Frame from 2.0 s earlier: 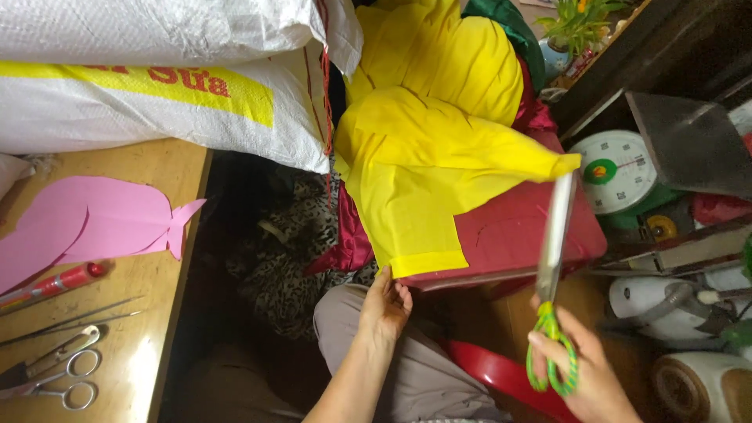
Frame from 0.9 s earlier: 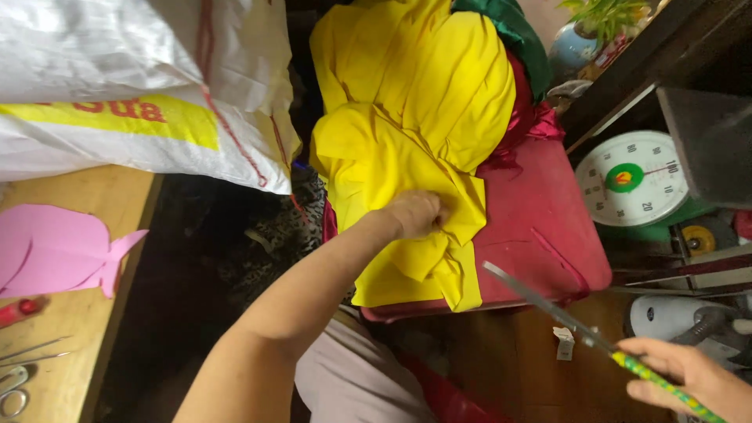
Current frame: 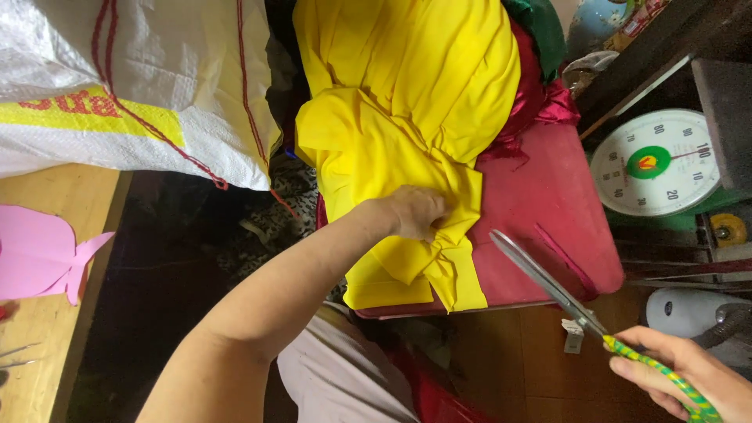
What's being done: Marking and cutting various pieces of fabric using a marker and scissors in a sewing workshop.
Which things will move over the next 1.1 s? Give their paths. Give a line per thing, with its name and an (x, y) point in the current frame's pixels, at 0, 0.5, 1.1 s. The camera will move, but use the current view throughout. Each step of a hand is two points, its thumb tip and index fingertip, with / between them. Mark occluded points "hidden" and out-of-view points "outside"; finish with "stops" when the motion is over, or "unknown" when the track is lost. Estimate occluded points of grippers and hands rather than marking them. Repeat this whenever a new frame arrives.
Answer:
large scissors with green-yellow handles: (602, 335) (576, 356) (600, 312)
left hand: (429, 243)/(434, 227) (458, 175)/(461, 179) (441, 316)/(436, 309)
right hand: (610, 364)/(606, 362) (593, 388)/(587, 385) (623, 349)/(600, 320)

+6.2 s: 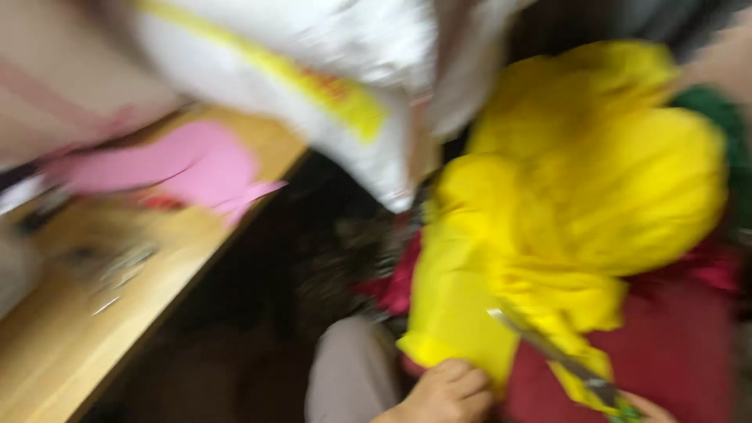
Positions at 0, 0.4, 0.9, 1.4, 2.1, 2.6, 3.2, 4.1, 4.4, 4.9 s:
large scissors with green-yellow handles: (587, 381) (617, 388) (619, 393) (643, 381) outside outside (742, 357) (721, 350) (714, 348) outside
large yellow fabric: (558, 206) (571, 204) (569, 210) (562, 209) (577, 204) (611, 190) (607, 193) (634, 225) (608, 213) (608, 213)
white fabric: hidden hidden hidden hidden hidden hidden hidden (560, 117) (564, 92) outside
left hand: (498, 400)/(484, 401) (505, 391)/(498, 395) (507, 389)/(494, 394) (507, 390)/(490, 396) (525, 335)/(534, 276) (533, 259)/(540, 249) (569, 281)/(609, 276) (646, 196)/(652, 181) (617, 80)/(571, 60) outside
right hand: outside/(618, 384) outside/(631, 389) outside/(637, 390) outside/(666, 391) (663, 377)/(731, 384) (656, 373)/(720, 377) (654, 375)/(714, 376) unknown

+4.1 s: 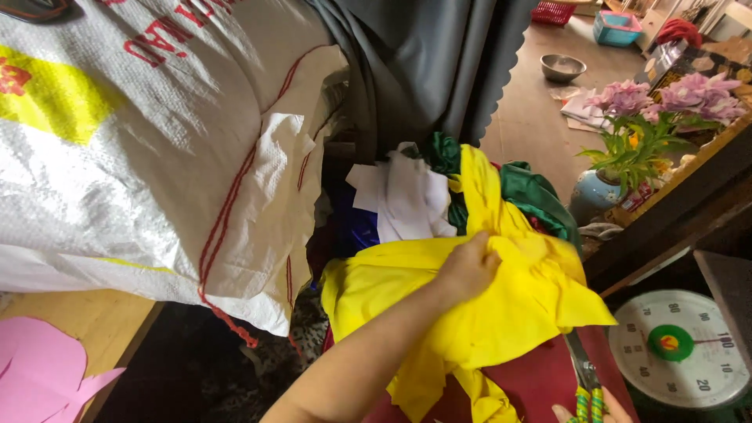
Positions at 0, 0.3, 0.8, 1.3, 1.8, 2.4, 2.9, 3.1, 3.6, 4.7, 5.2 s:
large scissors with green-yellow handles: (579, 380) (577, 383) (585, 389) outside (545, 382) (528, 366) (538, 413) stops
large yellow fabric: (470, 300) (371, 280) stops
white fabric: (405, 200) (400, 180) (467, 83) (469, 370) outside outside outside outside (404, 263) (438, 300) (438, 300)
small green velvet piece: hidden hidden hidden (446, 362) outside outside (432, 416) (445, 397) (609, 422) outside outside
left hand: (490, 249)/(491, 234) (430, 168)/(392, 158) (439, 4)/outside outside/(428, 421) outside outside outside outside (398, 242)/(404, 184) outside/(442, 363) outside

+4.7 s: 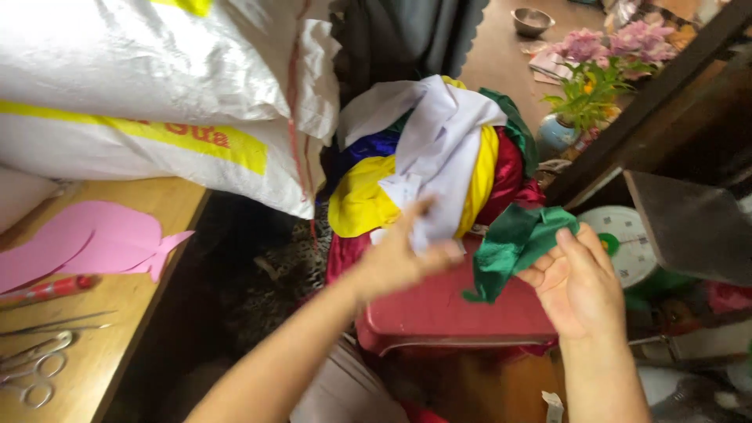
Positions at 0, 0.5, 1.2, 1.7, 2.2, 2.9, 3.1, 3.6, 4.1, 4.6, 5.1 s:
small green velvet piece: (517, 243) (377, 314) (266, 394) (378, 317) (430, 291) (432, 301) (441, 297) (429, 292) (431, 298) (427, 292) (427, 291)
left hand: (450, 250)/(434, 200) (362, 304)/(374, 300) outside (307, 324)/(322, 327) (372, 304)/(366, 278) (356, 308)/(363, 299) (398, 305)/(398, 299) (384, 262)/(384, 258) (389, 330)/(384, 327) (381, 311)/(378, 303) (383, 307)/(377, 296)

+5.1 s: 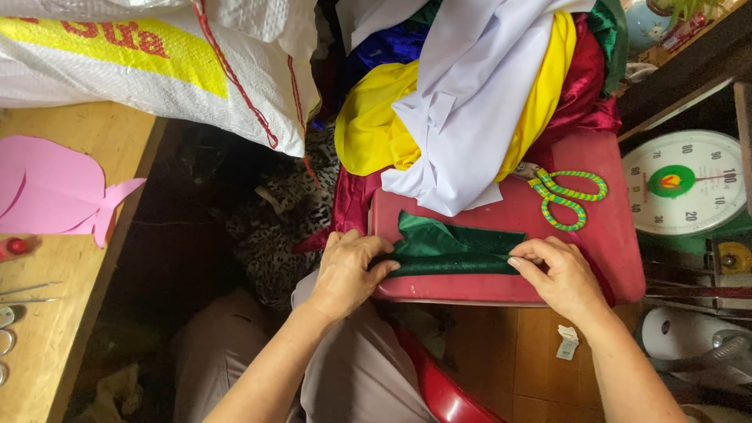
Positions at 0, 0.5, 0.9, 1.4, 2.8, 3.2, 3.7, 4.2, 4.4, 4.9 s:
small green velvet piece: (450, 249) (466, 297) (460, 272) (459, 271) (448, 239) (441, 249) (422, 249) (434, 253) (443, 226) (460, 308)
left hand: (396, 267)/(389, 254) (383, 253)/(375, 251) (374, 243)/(379, 239) (373, 244)/(378, 241) (395, 269)/(401, 272) (432, 316)/(449, 290) (442, 284)/(448, 284) (418, 252)/(424, 240) (407, 210)/(415, 204) (415, 275)/(418, 258)
right hand: (517, 262)/(515, 256) (558, 256)/(554, 249) (526, 245)/(526, 245) (522, 249)/(521, 249) (522, 275)/(519, 269) (484, 309)/(491, 309) (488, 280)/(478, 273) (484, 251)/(480, 240) (492, 216)/(489, 203) (555, 275)/(542, 271)

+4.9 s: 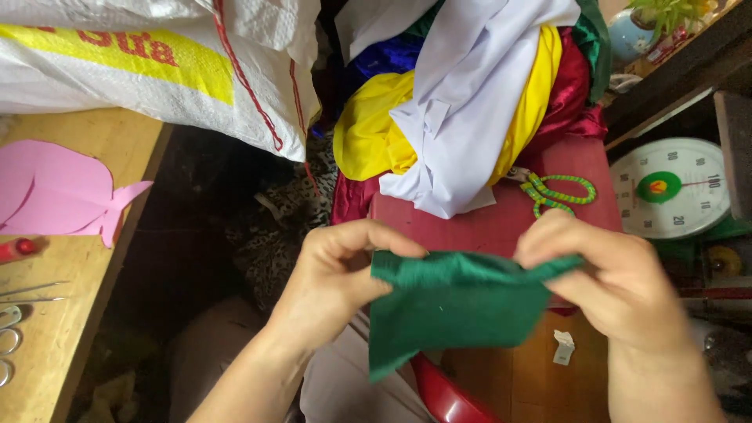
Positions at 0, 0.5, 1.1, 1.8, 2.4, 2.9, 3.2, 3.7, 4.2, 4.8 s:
small green velvet piece: (458, 303) (457, 230) (437, 253) (437, 256) (470, 294) (477, 226) (439, 247) (434, 258) stops
left hand: (415, 271)/(418, 255) (407, 271)/(414, 262) (411, 284)/(398, 290) (408, 292)/(394, 293) (456, 309)/(449, 278) (401, 236)/(408, 225) (386, 277)/(396, 267) (391, 279)/(389, 280) (390, 278)/(380, 280) (392, 277)/(379, 280)
right hand: (546, 271)/(534, 268) (533, 272)/(525, 265) (483, 287)/(492, 297) (478, 286)/(489, 289) (491, 304)/(474, 291) (553, 225)/(561, 204) (527, 269)/(516, 270) (507, 284)/(507, 285) (499, 281)/(503, 277) (505, 278)/(504, 273)

